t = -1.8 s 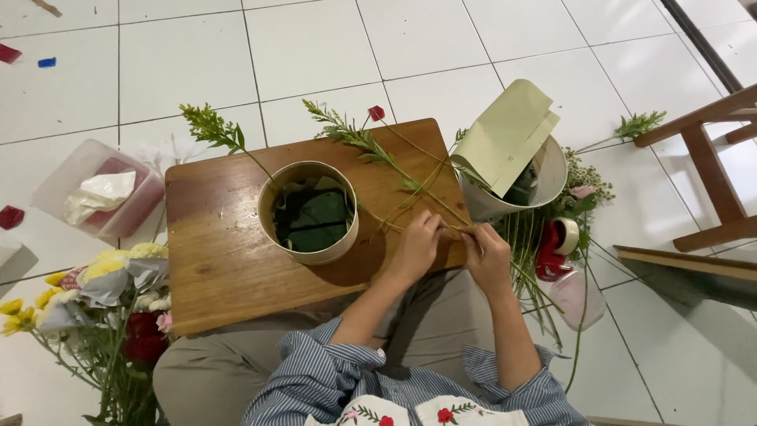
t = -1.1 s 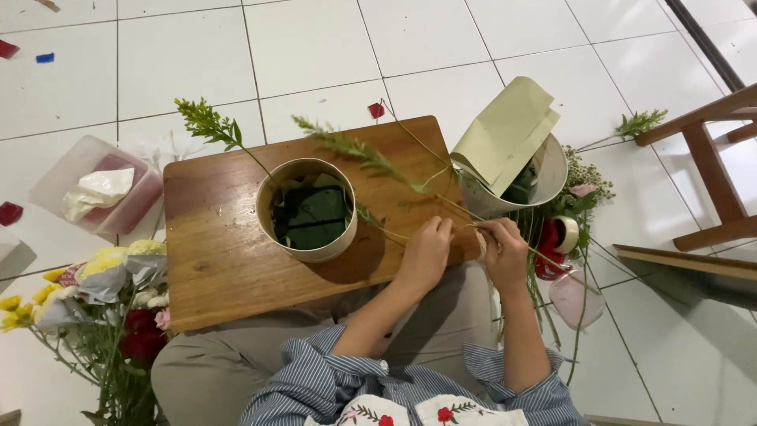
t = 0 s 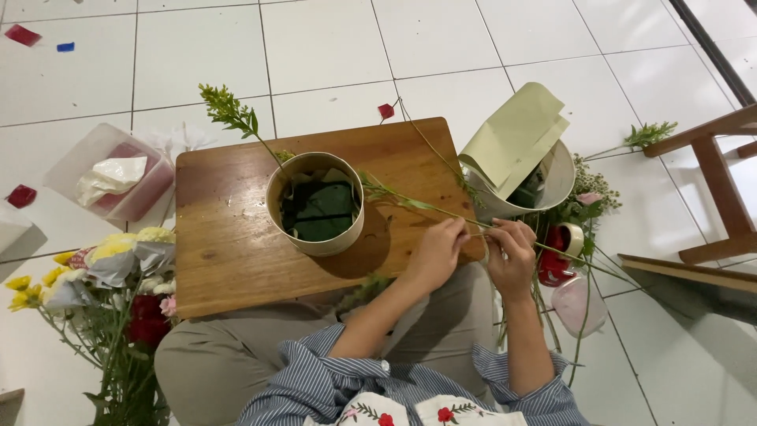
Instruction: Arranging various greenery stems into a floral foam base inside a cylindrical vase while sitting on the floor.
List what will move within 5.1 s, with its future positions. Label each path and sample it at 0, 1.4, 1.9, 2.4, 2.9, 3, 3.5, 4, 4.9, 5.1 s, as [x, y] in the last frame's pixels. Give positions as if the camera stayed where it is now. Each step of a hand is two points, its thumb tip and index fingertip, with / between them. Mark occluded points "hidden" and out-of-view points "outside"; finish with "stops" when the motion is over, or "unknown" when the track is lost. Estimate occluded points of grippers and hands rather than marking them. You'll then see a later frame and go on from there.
long leafy green stem: [426, 207] [422, 209] [418, 210] [416, 208] [412, 204] [412, 206] [413, 200] [415, 208] [412, 204] [410, 204]
short green sprig: [369, 290] [364, 256] [353, 253] [355, 289] [351, 247] [354, 250] [416, 287] hidden hidden hidden
left hand: [470, 237]/[465, 240] [471, 234]/[474, 243] [453, 235]/[456, 224] [459, 228]/[459, 242] [450, 229]/[458, 224] [451, 230]/[456, 228] [461, 233]/[464, 243] [446, 226]/[443, 229] [448, 222]/[447, 219] [449, 220]/[448, 217]
right hand: [488, 230]/[483, 235] [489, 226]/[486, 230] [473, 227]/[470, 233] [474, 227]/[472, 232] [470, 226]/[467, 230] [470, 226]/[467, 228] [469, 227]/[468, 233] [568, 298]/[566, 289] [486, 275]/[489, 278] [501, 267]/[499, 268]

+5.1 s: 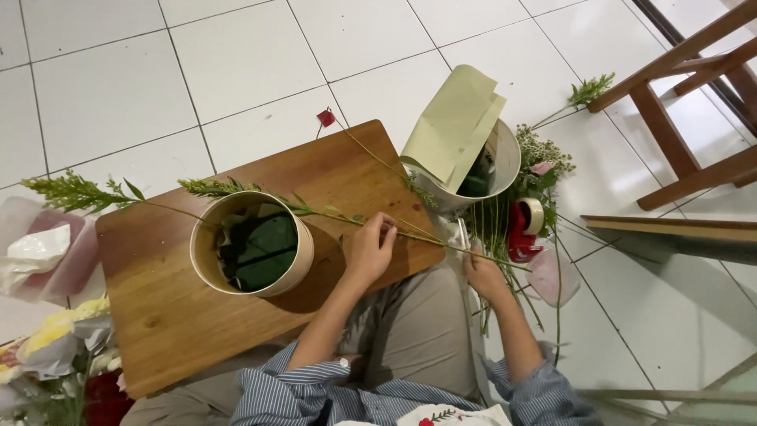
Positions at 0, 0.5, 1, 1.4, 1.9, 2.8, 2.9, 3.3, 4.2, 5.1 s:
long leafy green stem: [352, 220] [351, 220] [352, 217] [353, 217] [353, 219] [355, 215] [356, 212] [357, 213] [336, 198] [339, 195]
short green sprig: hidden hidden hidden hidden [359, 316] [357, 316] [359, 315] [362, 318] [385, 308] [390, 308]
wooden-handled knife with ribbon: [465, 240] [570, 247] [444, 245] [453, 243] [449, 246] [455, 228] [453, 224] [461, 224] [445, 226] [444, 226]
left hand: [396, 229]/[395, 225] [393, 232]/[393, 231] [393, 229]/[395, 226] [392, 229]/[395, 226] [391, 231]/[394, 228] [394, 227]/[399, 228] [396, 225]/[399, 226] [401, 228]/[399, 232] [403, 221]/[404, 220] [407, 214]/[411, 223]
right hand: [467, 255]/[466, 255] [563, 256]/[558, 253] [447, 250]/[459, 271] [458, 259]/[447, 248] [454, 250]/[459, 255] [459, 232]/[449, 253] [458, 230]/[448, 247] [464, 232]/[452, 238] [451, 238]/[451, 227] [452, 233]/[455, 226]

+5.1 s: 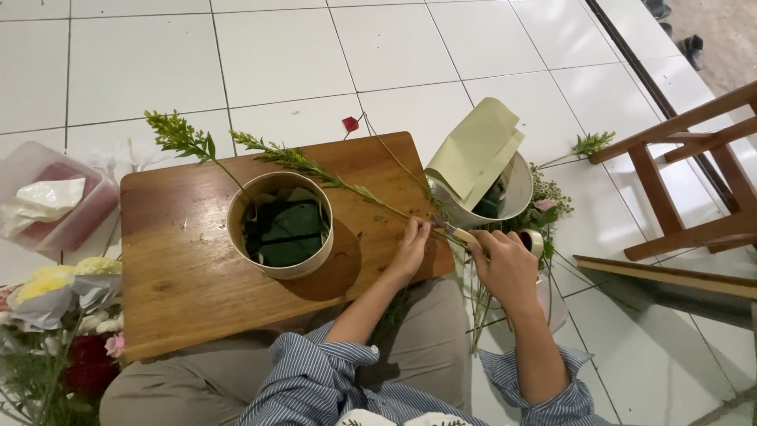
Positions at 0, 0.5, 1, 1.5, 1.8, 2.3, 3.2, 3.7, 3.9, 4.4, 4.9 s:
long leafy green stem: [364, 193] [367, 191] [366, 189] [378, 179] [395, 183] [391, 189] [360, 202] [378, 208] [352, 201] stops
short green sprig: [396, 308] [399, 309] [399, 309] [402, 310] [403, 313] [405, 318] [431, 320] [437, 316] [445, 302] [415, 185] [331, 183]
wooden-handled knife with ribbon: [464, 235] [457, 228] [453, 224] [457, 223] [455, 217] [453, 212] [486, 197] [494, 204] [447, 206] [381, 210] [387, 212]
left hand: [426, 221]/[427, 230] [425, 220]/[431, 230] [430, 218]/[436, 238] [421, 221]/[433, 225] [429, 225]/[435, 237] [428, 226]/[431, 238] [409, 225]/[421, 233] [430, 228]/[426, 237] [411, 220]/[410, 226] [305, 221]/[309, 229] [274, 223]/[273, 228]
right hand: [471, 242]/[473, 237] [463, 237]/[467, 232] [455, 234]/[460, 226] [464, 231]/[463, 223] [464, 223]/[464, 216] [464, 217]/[466, 210] [490, 205]/[490, 199] [498, 219]/[500, 201] [455, 221]/[451, 202] [397, 226]/[394, 189] [334, 181]/[346, 179]

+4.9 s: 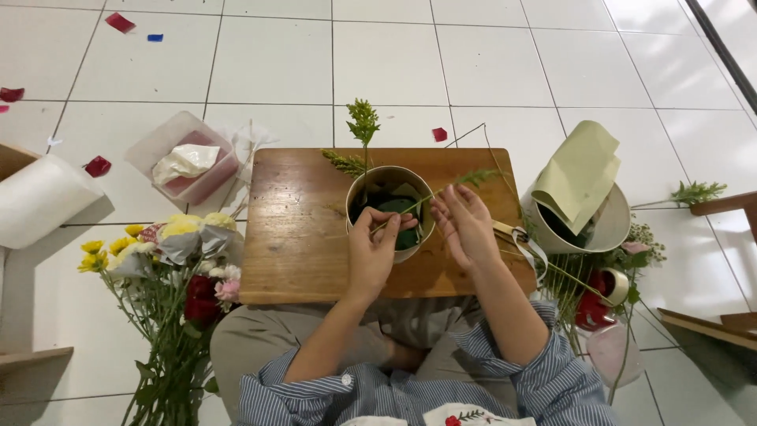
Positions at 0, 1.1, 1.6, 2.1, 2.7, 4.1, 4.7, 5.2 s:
short green sprig: [450, 189] [442, 129] [444, 123] [433, 135] [422, 131] [419, 151] [414, 143] [416, 149]
left hand: [396, 216]/[394, 220] [365, 179]/[372, 179] [362, 181]/[361, 172] [360, 181]/[360, 170] [362, 181]/[361, 177] [364, 180]/[361, 178] [366, 182]/[362, 178] [363, 185]/[355, 176]
right hand: [450, 188]/[457, 188] [408, 166]/[412, 165] [408, 171]/[409, 170] [401, 176]/[400, 175] [399, 176]/[402, 177] [393, 193]/[405, 190] [394, 193]/[406, 190] [413, 191]/[416, 188]

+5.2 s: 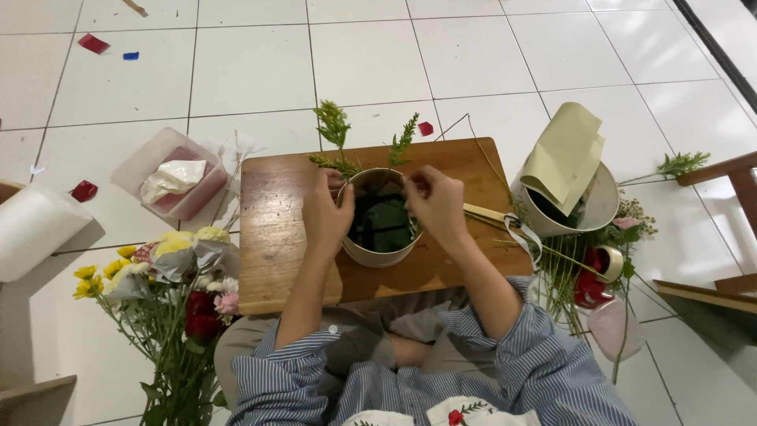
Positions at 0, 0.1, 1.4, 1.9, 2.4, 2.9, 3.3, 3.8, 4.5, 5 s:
long leafy green stem: [341, 166] [341, 166] [449, 184] [467, 203] [475, 225] [466, 200] [475, 209] [464, 211] [453, 218] [464, 216]
wooden-handled knife with ribbon: [479, 212] [479, 212] [479, 212] [479, 212] [479, 212] [479, 212] [479, 212] [479, 212] [490, 206] [597, 237]
left hand: [349, 186]/[341, 177] [352, 187]/[341, 177] [486, 211]/[496, 204] [523, 222]/[527, 221] [534, 224]/[529, 229] [529, 223]/[525, 220] [549, 231]/[540, 233] [525, 238]/[530, 241] [522, 255]/[505, 241] [537, 240]/[521, 230]
right hand: [400, 187]/[403, 184] [433, 177]/[434, 180] [532, 215]/[526, 216] [547, 228]/[546, 231] [542, 225]/[542, 223] [546, 229]/[545, 232] [554, 235]/[545, 239] [543, 252]/[539, 255] [503, 220]/[506, 209] [596, 259]/[592, 252]

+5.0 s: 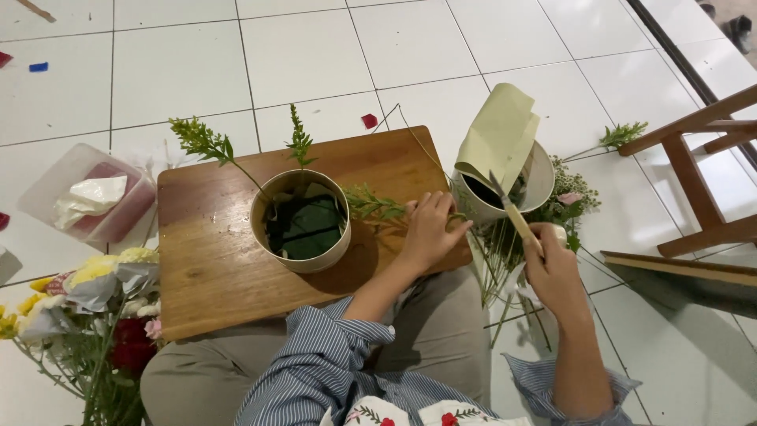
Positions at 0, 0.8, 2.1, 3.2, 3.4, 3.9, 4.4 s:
long leafy green stem: [393, 209] [394, 204] [444, 129] [400, 211] [398, 211] [402, 214] [403, 218]
wooden-handled knife with ribbon: [517, 219] [500, 240] [591, 234] [497, 247] [499, 249] [512, 267] [508, 265]
left hand: [469, 226]/[452, 217] [474, 214]/[455, 206] [539, 148]/[550, 141] [456, 220]/[464, 219] [450, 220]/[458, 222] [460, 236]/[465, 237] [464, 236]/[466, 237]
right hand: [525, 241]/[522, 233] [511, 258]/[507, 248] [593, 254]/[599, 241] [493, 252]/[491, 266] [495, 257]/[494, 272] [501, 275]/[506, 283] [495, 273]/[502, 275]

